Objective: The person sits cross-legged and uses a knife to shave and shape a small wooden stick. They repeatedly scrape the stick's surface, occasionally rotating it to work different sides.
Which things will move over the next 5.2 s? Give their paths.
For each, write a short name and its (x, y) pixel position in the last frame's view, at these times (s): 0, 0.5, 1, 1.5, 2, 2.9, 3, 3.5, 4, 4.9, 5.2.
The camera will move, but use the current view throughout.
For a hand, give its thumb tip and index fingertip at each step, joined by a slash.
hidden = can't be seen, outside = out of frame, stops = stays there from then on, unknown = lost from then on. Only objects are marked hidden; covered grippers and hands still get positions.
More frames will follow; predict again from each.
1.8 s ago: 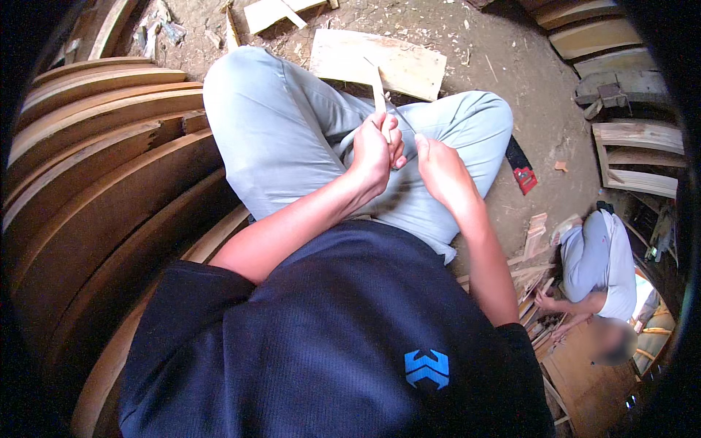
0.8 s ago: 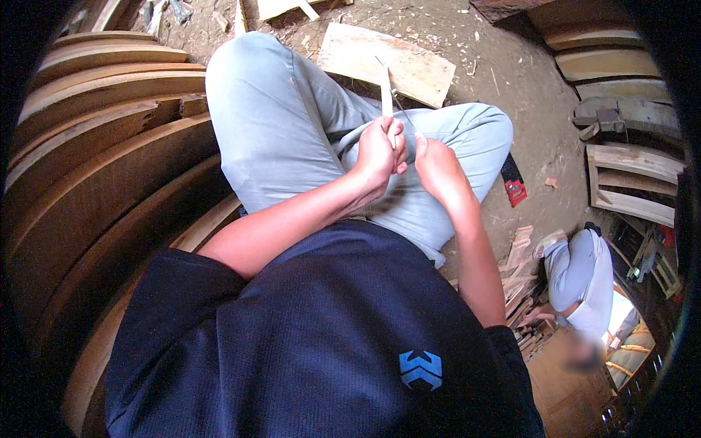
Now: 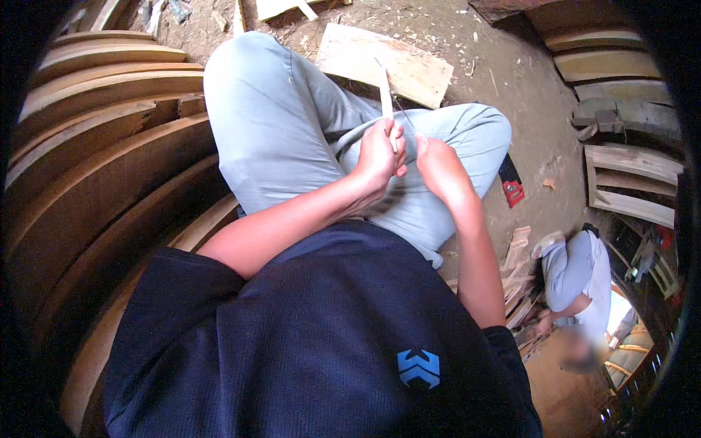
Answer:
curved knife with wooden handle: (416, 131) (414, 117) (428, 141) (421, 124) (418, 110) (418, 129) (415, 116) (422, 134) (422, 135) (416, 114) (420, 132)
right hand: (421, 135)/(421, 154) (420, 121)/(420, 138) (436, 148)/(443, 167) (428, 132)/(433, 148) (424, 117)/(431, 136) (421, 136)/(427, 154) (420, 123)/(425, 142) (425, 139)/(431, 158) (429, 142)/(433, 160) (419, 123)/(423, 139) (428, 137)/(430, 153)

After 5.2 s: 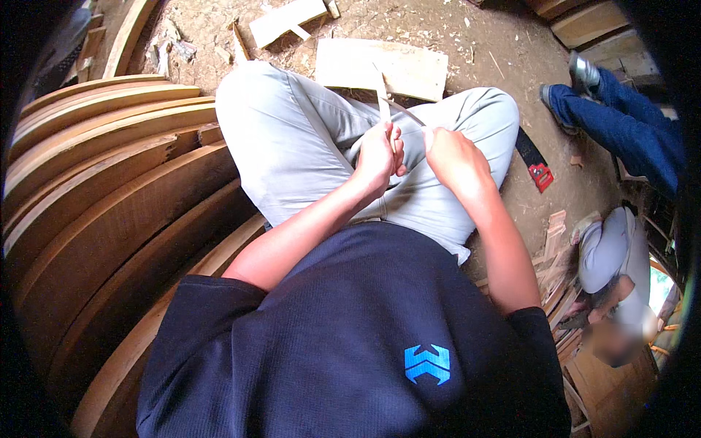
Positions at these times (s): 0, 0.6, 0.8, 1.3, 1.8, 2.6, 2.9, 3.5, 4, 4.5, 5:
curved knife with wooden handle: (424, 126) (427, 126) (425, 125) (420, 128) (421, 128) (423, 125) (425, 122) (419, 111) (410, 103) (408, 101) (403, 95)
left hand: (389, 124)/(397, 136) (389, 123)/(397, 137) (387, 124)/(395, 137) (381, 122)/(388, 137) (385, 117)/(397, 133) (383, 117)/(392, 127) (386, 117)/(395, 129) (384, 119)/(393, 129) (383, 116)/(391, 129) stops
right hand: (431, 129)/(439, 145) (437, 135)/(442, 149) (435, 138)/(439, 148) (426, 144)/(427, 148) (430, 142)/(429, 151) (424, 126)/(431, 144) (427, 129)/(433, 145) (427, 125)/(427, 135) (418, 112)/(417, 124) (415, 113)/(412, 120) (407, 103)/(407, 114)

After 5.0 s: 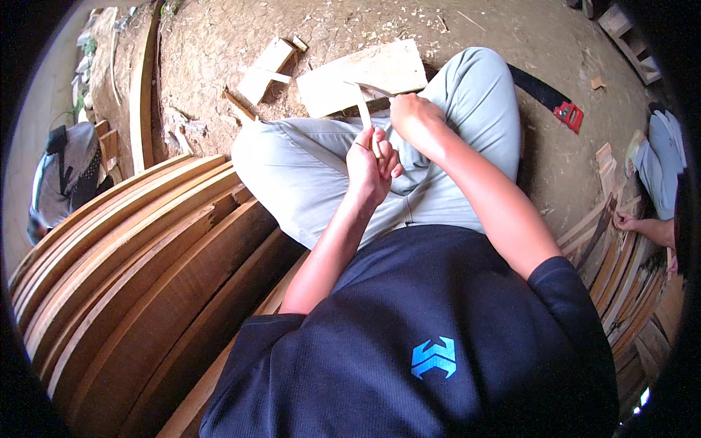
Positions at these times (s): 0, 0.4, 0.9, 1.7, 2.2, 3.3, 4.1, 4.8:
curved knife with wooden handle: (391, 96) (396, 107) (401, 112) (398, 123) (385, 95) (382, 88) (407, 121) (421, 136)
right hand: (397, 103)/(405, 112) (402, 110)/(413, 125) (408, 117)/(418, 131) (401, 125)/(412, 140) (365, 107)/(372, 112) (375, 90)/(383, 104) (415, 125)/(424, 139) (428, 138)/(438, 153)

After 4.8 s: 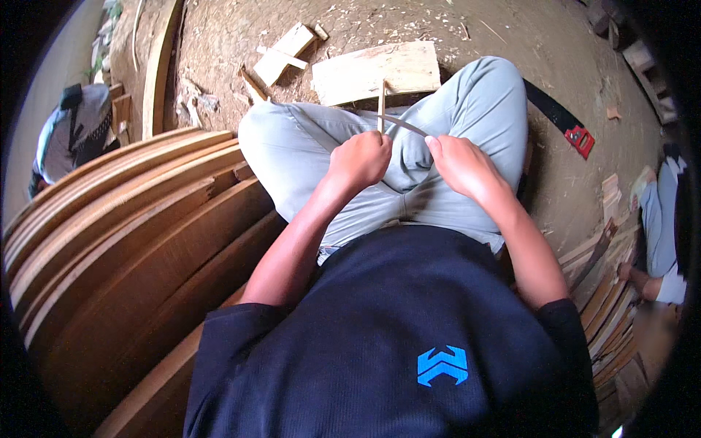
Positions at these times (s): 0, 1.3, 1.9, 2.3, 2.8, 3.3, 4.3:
curved knife with wooden handle: (427, 136) (430, 131) (433, 128) (428, 127) (424, 108) stops
left hand: (383, 140)/(374, 151) (399, 143)/(392, 155) stops
right hand: (434, 139)/(442, 155) (436, 134)/(450, 152) (438, 129)/(450, 146) (431, 131)/(446, 148) (429, 115)/(439, 128) (430, 118)/(437, 128) (431, 116)/(443, 129)

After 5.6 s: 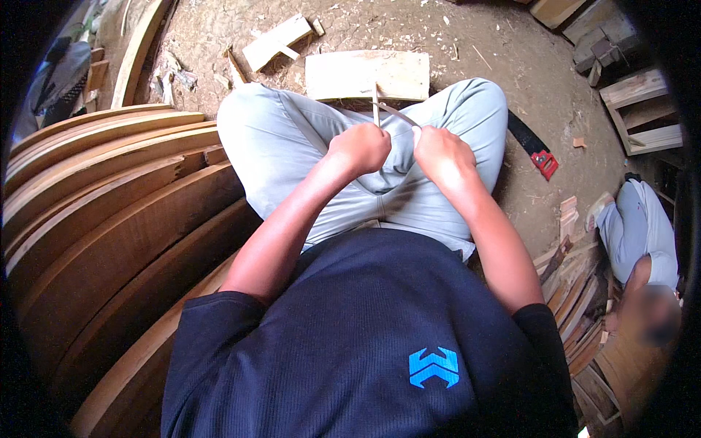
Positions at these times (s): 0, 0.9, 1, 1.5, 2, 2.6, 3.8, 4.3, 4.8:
curved knife with wooden handle: (416, 126) (408, 104) (406, 101) (407, 100) (409, 96) (399, 88) (408, 101) stops
right hand: (419, 131)/(429, 148) (418, 117)/(420, 123) (417, 113)/(418, 118) (416, 109)/(419, 116) (418, 105)/(420, 109) (411, 106)/(412, 105) (417, 112)/(420, 117) (417, 109)/(425, 119) (421, 115)/(424, 121)

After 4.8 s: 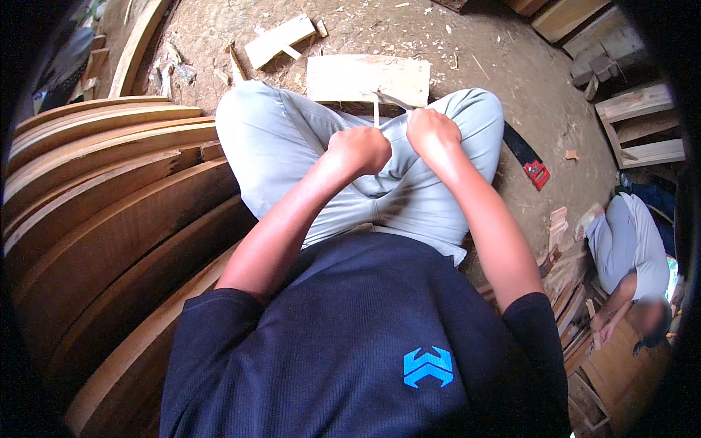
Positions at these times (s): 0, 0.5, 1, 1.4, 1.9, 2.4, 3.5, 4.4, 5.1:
thin wooden stick: (377, 118) (376, 117) (374, 119) (374, 120) (376, 120) (375, 121) (347, 76) (369, 92) (375, 105)
curved knife with wooden handle: (409, 108) (410, 112) (416, 135) (413, 127) (413, 127) (416, 134) (398, 88) (397, 69) (409, 78)
left hand: (376, 146)/(369, 151) (377, 141)/(366, 150) (375, 146)/(366, 154) (375, 148)/(366, 154) (375, 148)/(367, 156) (375, 148)/(366, 156) (346, 115)/(348, 134) (359, 131)/(354, 130) (378, 113)/(376, 122)
right hand: (419, 122)/(421, 127) (418, 119)/(424, 128) (422, 145)/(428, 157) (420, 138)/(425, 148) (415, 136)/(421, 149) (423, 148)/(426, 156) (399, 96)/(408, 94) (371, 78)/(382, 85) (383, 92)/(398, 87)

